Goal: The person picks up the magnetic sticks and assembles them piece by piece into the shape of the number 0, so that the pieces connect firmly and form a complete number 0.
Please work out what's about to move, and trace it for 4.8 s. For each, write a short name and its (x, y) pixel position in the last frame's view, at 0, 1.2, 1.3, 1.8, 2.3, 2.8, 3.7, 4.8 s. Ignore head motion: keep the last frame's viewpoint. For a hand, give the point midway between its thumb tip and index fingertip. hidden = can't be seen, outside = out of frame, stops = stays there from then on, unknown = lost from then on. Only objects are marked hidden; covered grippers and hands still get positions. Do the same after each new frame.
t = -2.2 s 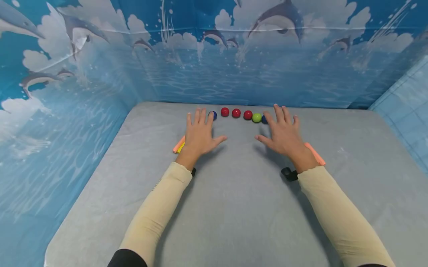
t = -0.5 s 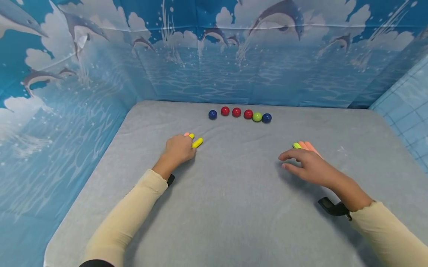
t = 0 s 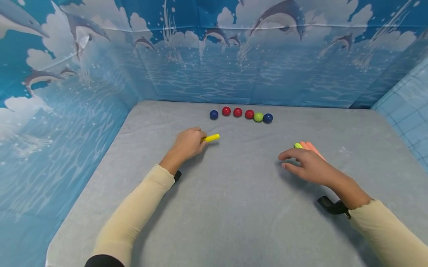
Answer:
yellow magnetic stick: (209, 139) (240, 136) (242, 136) stops
blue magnetic ball: (268, 118) (268, 118) (268, 118) (268, 118) (268, 118) (268, 118) (276, 116) (264, 132)
left hand: (214, 141) (245, 136) stops
right hand: (287, 163) (276, 161) (277, 161) (277, 154) (279, 142) (282, 116) (276, 119) (270, 131)

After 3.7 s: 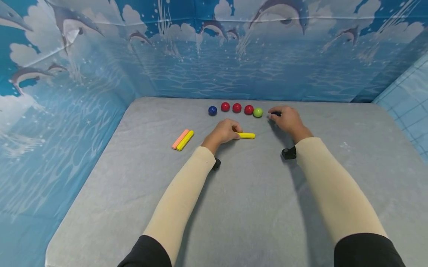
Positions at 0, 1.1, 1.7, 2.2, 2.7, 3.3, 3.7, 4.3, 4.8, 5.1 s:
yellow magnetic stick: (243, 136) (243, 135) (239, 128) (238, 128) (240, 127) stops
blue magnetic ball: (276, 113) (263, 130) (263, 128) (258, 129) stops
left hand: (247, 136) (247, 135) (244, 128) (243, 128) (244, 128) (247, 127) (247, 128) (246, 126) (221, 110) (219, 116)
right hand: (276, 115) (270, 128) (269, 127) (264, 128) stops

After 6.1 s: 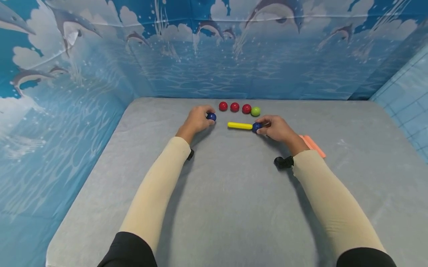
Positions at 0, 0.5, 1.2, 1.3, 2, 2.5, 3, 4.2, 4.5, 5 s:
blue magnetic ball: (211, 117) (220, 123) stops
orange magnetic stick: (179, 138) (179, 138) (179, 138) (179, 138) (179, 138) (179, 138) hidden (179, 136) (183, 132) (209, 141)
left hand: (221, 117) (229, 123) (231, 124) (231, 123) (227, 121) (226, 120) (206, 120) (190, 130) (193, 126) (221, 132)

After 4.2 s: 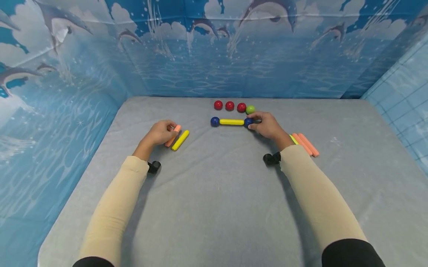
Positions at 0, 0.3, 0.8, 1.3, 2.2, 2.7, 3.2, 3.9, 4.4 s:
orange magnetic stick: (173, 136) (178, 132) (204, 140) (204, 142) (211, 136) (212, 134) (213, 134) (216, 136) (217, 136)
left hand: (184, 130) (187, 125) (215, 131) (215, 133) (219, 127) (220, 126) (221, 126) (219, 125) (223, 120)

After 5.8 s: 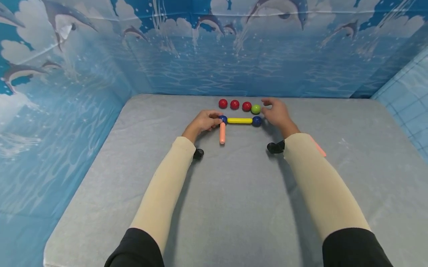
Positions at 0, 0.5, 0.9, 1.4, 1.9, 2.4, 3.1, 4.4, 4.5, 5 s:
green magnetic ball: (255, 109) (255, 110) (258, 109) (257, 117) (227, 150) (223, 150) (226, 146) (222, 144) stops
right hand: (268, 104) (264, 110) (266, 108) (262, 118) (232, 150) (228, 151) (231, 146) (229, 144) stops

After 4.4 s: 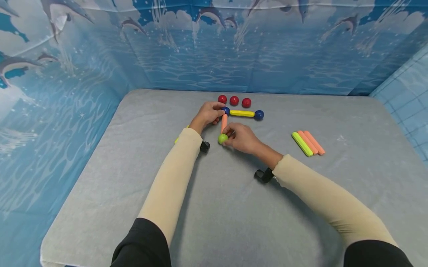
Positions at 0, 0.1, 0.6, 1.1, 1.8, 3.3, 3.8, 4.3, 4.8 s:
yellow magnetic stick: (177, 140) (177, 140) (177, 140) (177, 140) (184, 134) (199, 147) (217, 161) (216, 157) (219, 158)
left hand: (231, 108) (231, 109) (227, 109) (212, 117) (195, 126) (209, 142) (226, 152) stops
right hand: (230, 139) (230, 140) (230, 138) (240, 113) (232, 109) stops

